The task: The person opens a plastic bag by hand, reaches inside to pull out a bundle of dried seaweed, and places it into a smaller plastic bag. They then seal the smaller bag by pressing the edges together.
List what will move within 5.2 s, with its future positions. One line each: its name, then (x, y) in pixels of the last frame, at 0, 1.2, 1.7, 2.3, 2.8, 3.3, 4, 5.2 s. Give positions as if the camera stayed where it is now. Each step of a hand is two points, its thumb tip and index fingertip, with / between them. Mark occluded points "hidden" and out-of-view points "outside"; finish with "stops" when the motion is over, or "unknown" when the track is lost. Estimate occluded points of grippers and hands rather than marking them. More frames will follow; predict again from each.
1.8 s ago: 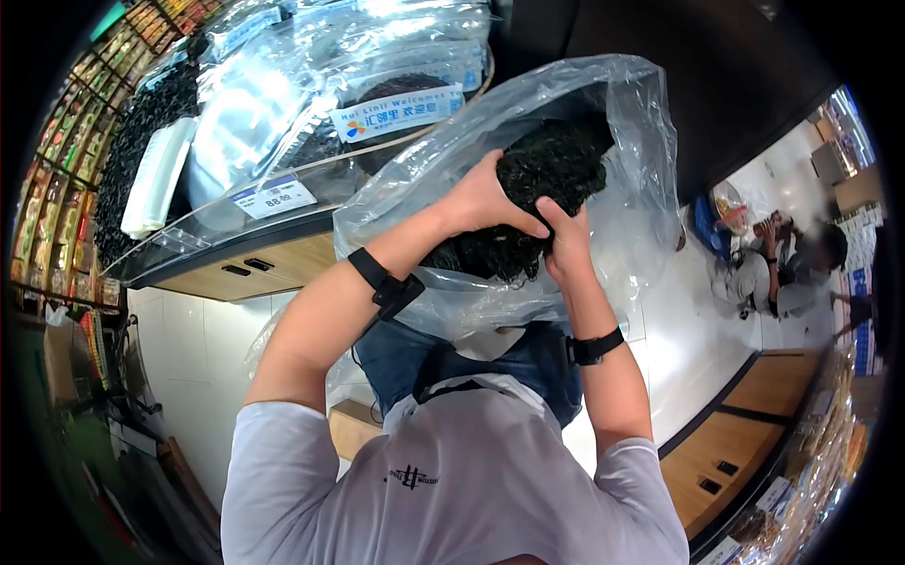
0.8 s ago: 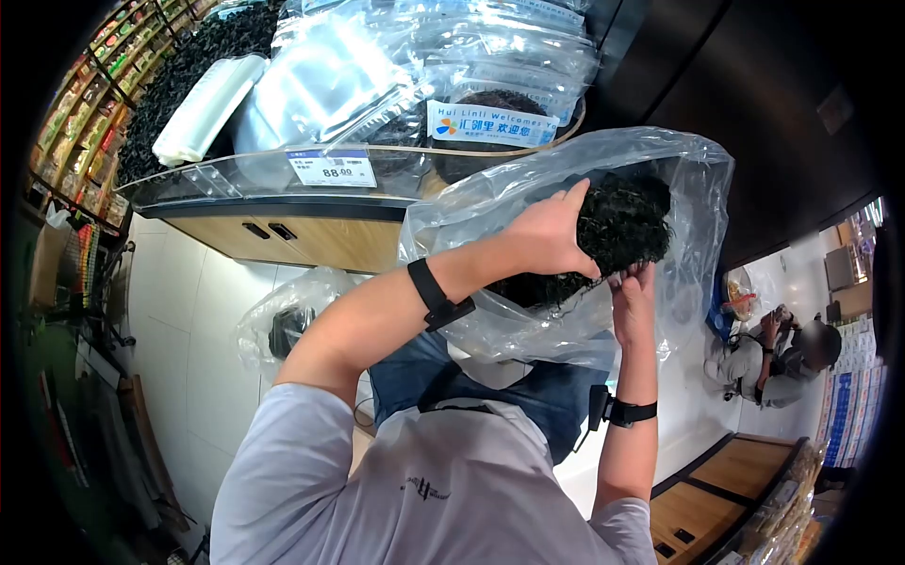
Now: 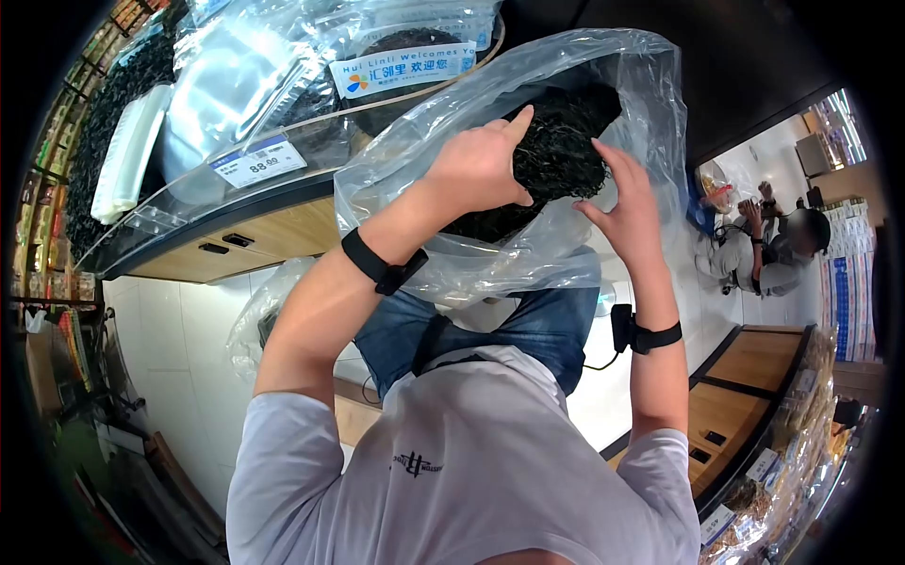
bundle of dried seaweed: (560, 158) (544, 153) (488, 219) (490, 211) (531, 151) (537, 151) (526, 147) (526, 156)
small clear zip bag: (238, 92) (238, 92) (221, 108) (222, 98) (219, 49) (684, 8) (623, 119) (591, 137)
left hand: (523, 197)/(527, 106) (515, 199)/(513, 118) (508, 149)/(521, 118) (514, 168)/(519, 118) (507, 193)/(486, 115) (511, 199)/(495, 106) (513, 188)/(483, 91) (503, 193)/(497, 95)
right hand: (589, 198)/(598, 139) (554, 92)/(564, 93) (302, 93)/(272, 83) (289, 75)/(289, 71) outside unknown

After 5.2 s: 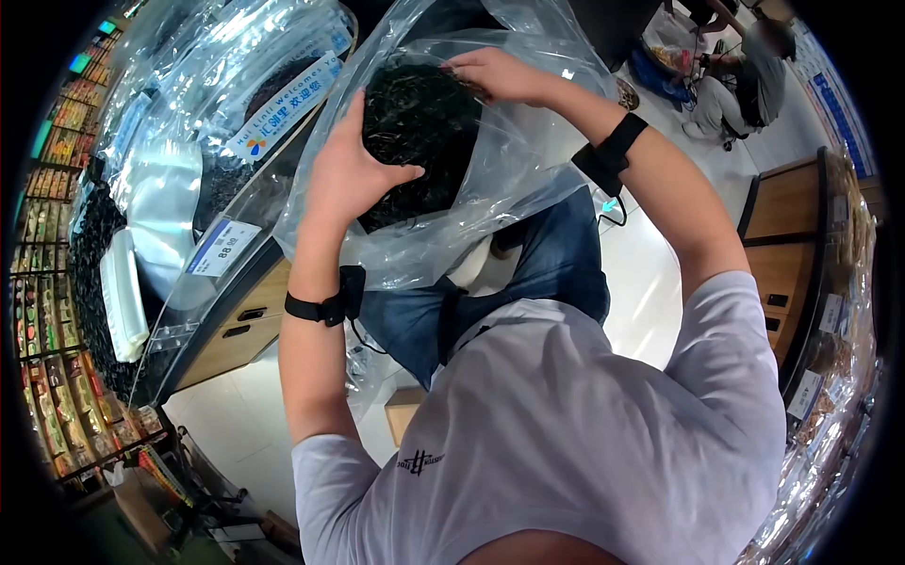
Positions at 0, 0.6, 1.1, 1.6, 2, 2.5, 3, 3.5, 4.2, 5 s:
bundle of dried seaweed: (414, 120) (450, 134) (454, 139) (427, 127) (436, 123) (433, 120) (443, 108) (435, 108) (430, 92) (409, 94)
small clear zip bag: (488, 64) (475, 57) (460, 57) (435, 57) (433, 62) (451, 58) (460, 43) (444, 58) (436, 69) (420, 74)
left hand: (412, 164)/(357, 86) (431, 180)/(416, 92) (436, 172)/(417, 85) (440, 160)/(375, 87) (440, 157)/(385, 84) (439, 145)/(383, 71) (450, 138)/(386, 72) (447, 135)/(383, 77) (450, 131)/(387, 72) (433, 110)/(357, 95)
right hand: (456, 70)/(440, 73) (450, 67)/(441, 60) (439, 89)/(422, 74) (443, 100)/(435, 83) (460, 91)/(466, 82) (482, 96)/(481, 87) (520, 82)/(525, 64) (484, 114)/(491, 105) (463, 131)/(470, 120) (444, 147)/(442, 131)

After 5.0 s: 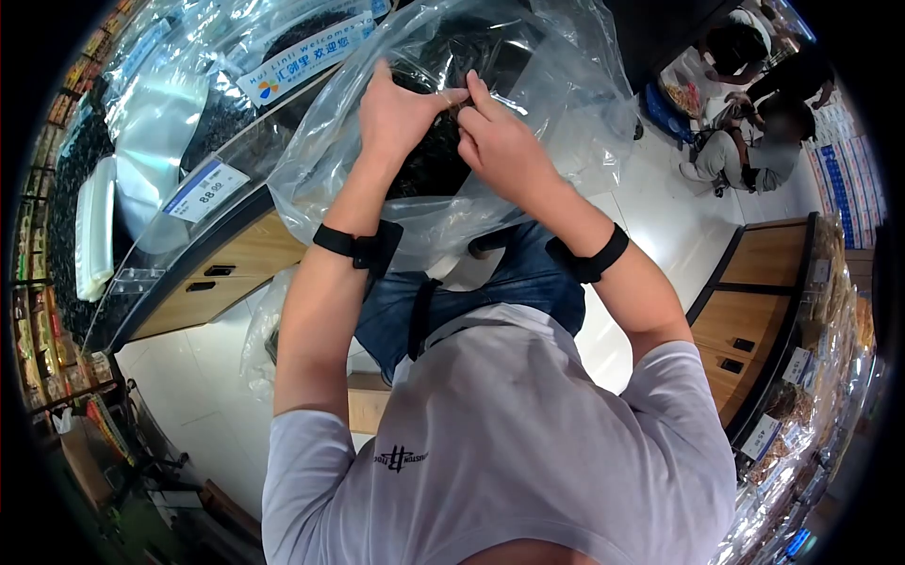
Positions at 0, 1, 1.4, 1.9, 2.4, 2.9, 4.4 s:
bundle of dried seaweed: (441, 71) (475, 40) (481, 53) (470, 60) (467, 57) (467, 71) (477, 71)
small clear zip bag: (467, 51) (478, 36) (483, 45) (486, 48) (480, 47) (482, 60) (489, 71)
left hand: (462, 91)/(387, 60) (479, 107)/(434, 47) (467, 94)/(432, 46) (487, 86)/(429, 35) (491, 80)/(442, 54) (470, 79)/(447, 76) (474, 88)/(419, 61)
right hand: (465, 130)/(467, 113) (451, 78)/(439, 60) (442, 110)/(426, 84) (523, 98)/(543, 74) (484, 99)/(508, 90) (485, 97)/(503, 90) (469, 154)/(481, 151)

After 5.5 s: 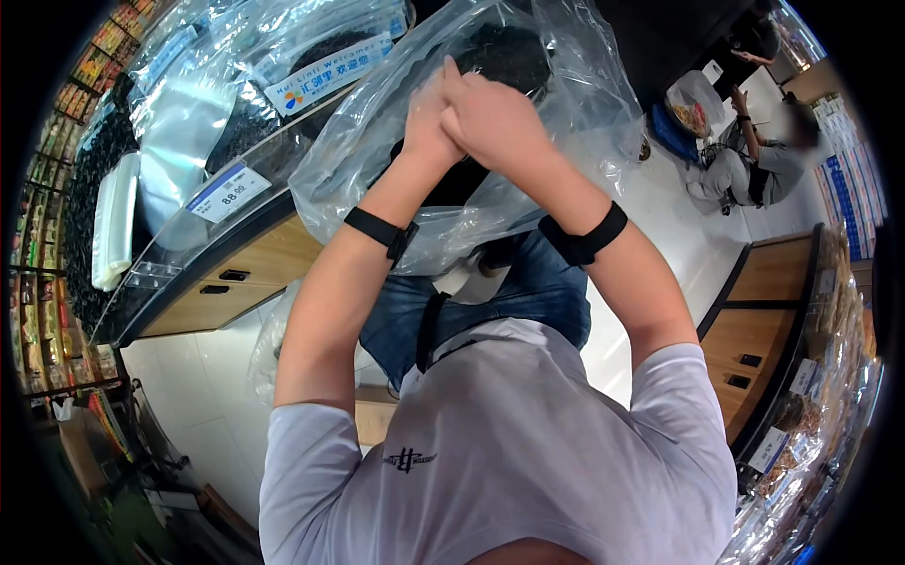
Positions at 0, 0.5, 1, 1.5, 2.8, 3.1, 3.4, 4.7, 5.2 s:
bundle of dried seaweed: (502, 64) (506, 79) (493, 76) (516, 72) (527, 65) (533, 74) (525, 76) (546, 68) (510, 69)
small clear zip bag: (495, 68) (498, 84) (485, 106) (504, 101) (503, 92) (509, 94) (505, 89) (515, 84) (485, 91)
left hand: (477, 102)/(456, 61) (501, 105)/(455, 47) (478, 90)/(450, 59) (490, 71)/(462, 37) (487, 79)/(436, 42) (484, 81)/(454, 76) (468, 82)/(448, 73) (410, 59)/(409, 50) (353, 41)/(366, 29)
right hand: (453, 107)/(459, 93) (439, 140)/(439, 126) (502, 95)/(526, 78) (538, 74)/(529, 80) (553, 95)/(557, 83) (564, 108)/(554, 91) (555, 107)/(551, 86) (589, 89)/(559, 81) (583, 101)/(532, 107)

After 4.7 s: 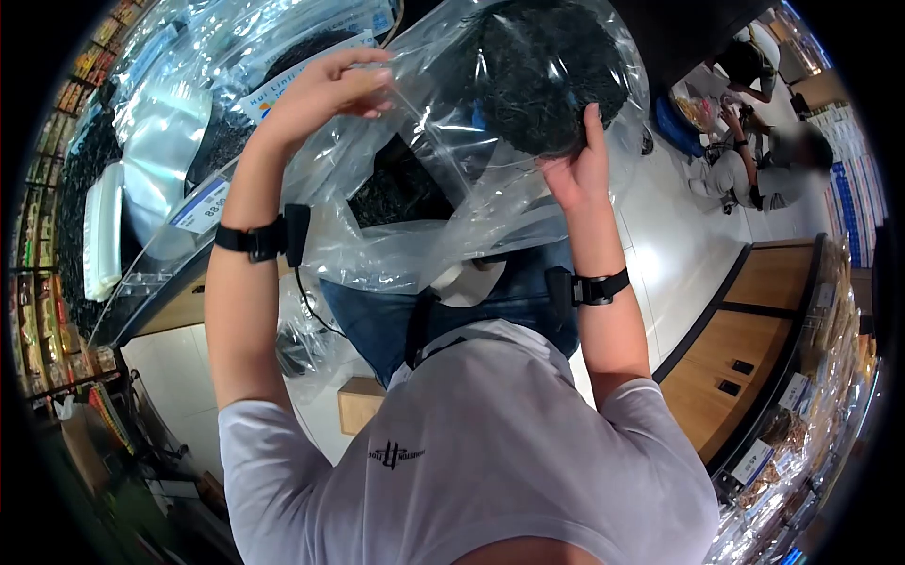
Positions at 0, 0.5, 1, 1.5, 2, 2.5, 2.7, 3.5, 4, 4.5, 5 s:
bundle of dried seaweed: (544, 76) (502, 82) (467, 136) (408, 126) (407, 85) (406, 98) (421, 102) (434, 90) (427, 89) (426, 99) (440, 74)
small clear zip bag: (509, 93) (472, 107) (460, 129) (429, 101) (401, 59) (404, 64) (422, 66) (432, 68) (441, 58) (437, 74) (438, 81)
left hand: (387, 70)/(390, 53) (320, 55)/(337, 37) (291, 100)/(311, 62) (253, 59)/(265, 50) (216, 49)/(224, 51) (273, 30)/(283, 32) (286, 43)/(289, 37) (330, 88)/(331, 89) (319, 65)/(326, 65) (314, 81)/(331, 83) (397, 133)/(368, 78)
right hand: (592, 100)/(559, 87) (584, 119)/(527, 121) (606, 145)/(546, 174) (591, 68)/(608, 45) outside (508, 9)/(505, 5) (536, 12)/(530, 10) (543, 33)/(543, 27) (560, 21)/(563, 18) (555, 38)/(546, 35) (503, 87)/(507, 57)

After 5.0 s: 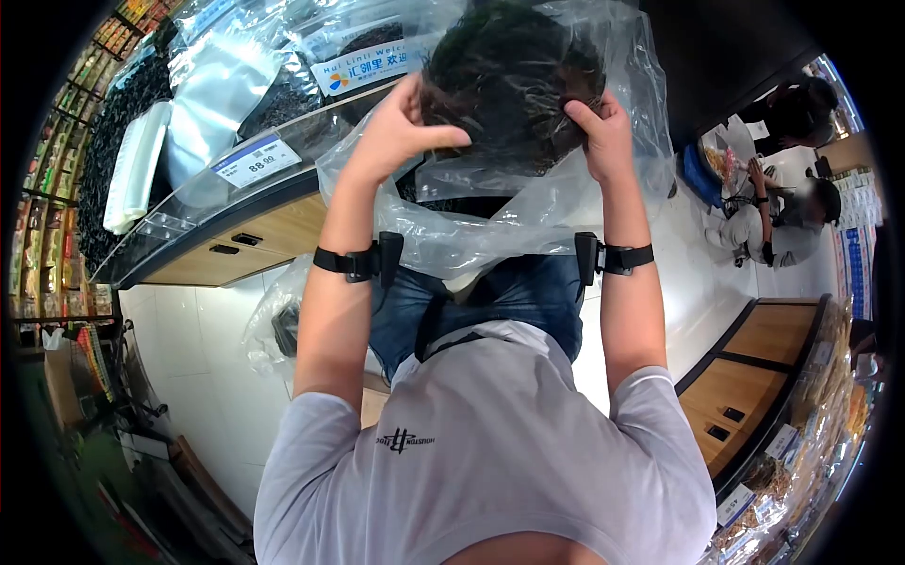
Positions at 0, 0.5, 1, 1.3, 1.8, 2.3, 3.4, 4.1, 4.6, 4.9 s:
bundle of dried seaweed: (509, 82) (496, 83) (477, 80) (483, 94) (494, 102) (482, 105) (504, 111) (499, 118) (498, 133) (495, 145)
small clear zip bag: (506, 88) (496, 86) (480, 91) (481, 113) (496, 94) (492, 76) (513, 96) (508, 116) (510, 124) (510, 132)
left hand: (465, 124)/(444, 72) (464, 130)/(443, 106) (451, 121)/(431, 93) (459, 140)/(435, 97) (463, 171)/(438, 119) (464, 159)/(434, 120) (489, 152)/(438, 84) (425, 108)/(426, 92) (391, 86)/(407, 87) (418, 98)/(442, 104)
right hand: (561, 104)/(567, 79) (529, 124)/(549, 94) (527, 142)/(534, 111) (532, 138)/(536, 123) (546, 135)/(562, 103) (539, 140)/(565, 118) (538, 155)/(576, 90) (614, 116)/(605, 103) (632, 101)/(619, 102) (621, 92)/(642, 70)

